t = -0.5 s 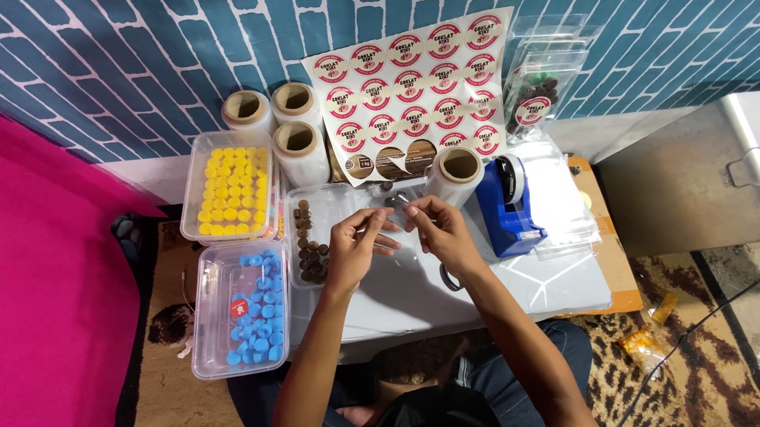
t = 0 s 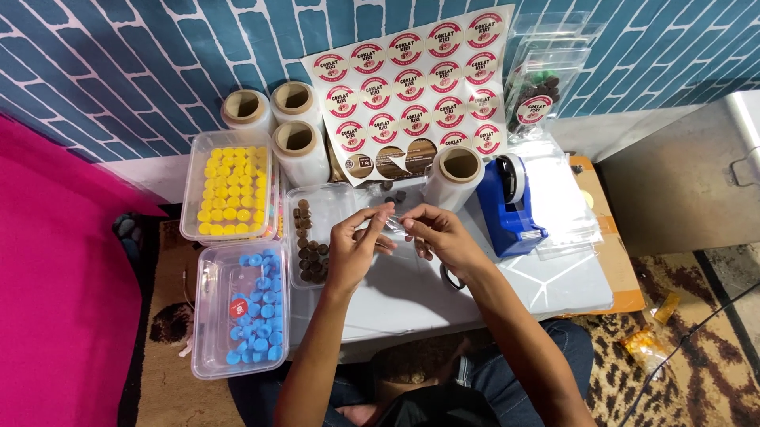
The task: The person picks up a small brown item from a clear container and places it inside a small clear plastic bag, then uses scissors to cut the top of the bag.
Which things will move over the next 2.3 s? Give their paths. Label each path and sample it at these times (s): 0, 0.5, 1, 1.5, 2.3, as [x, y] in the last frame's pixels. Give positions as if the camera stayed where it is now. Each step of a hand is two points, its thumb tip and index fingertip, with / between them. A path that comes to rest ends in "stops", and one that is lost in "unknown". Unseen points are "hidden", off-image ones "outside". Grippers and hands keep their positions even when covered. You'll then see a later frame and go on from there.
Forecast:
small clear plastic bag: [398, 234] [388, 238] [388, 245] [389, 235] [392, 212]
small round brown chocolates: [302, 215] [302, 215] [302, 215] [306, 206] [393, 214]
left hand: [382, 212]/[391, 206] [328, 219]/[320, 215] [315, 223]/[305, 210] [334, 216]/[326, 199] [389, 219]/[386, 201]
right hand: [405, 222]/[402, 221] [410, 219]/[407, 219] [402, 227]/[402, 228] [406, 219]/[403, 220] [404, 200]/[394, 195]

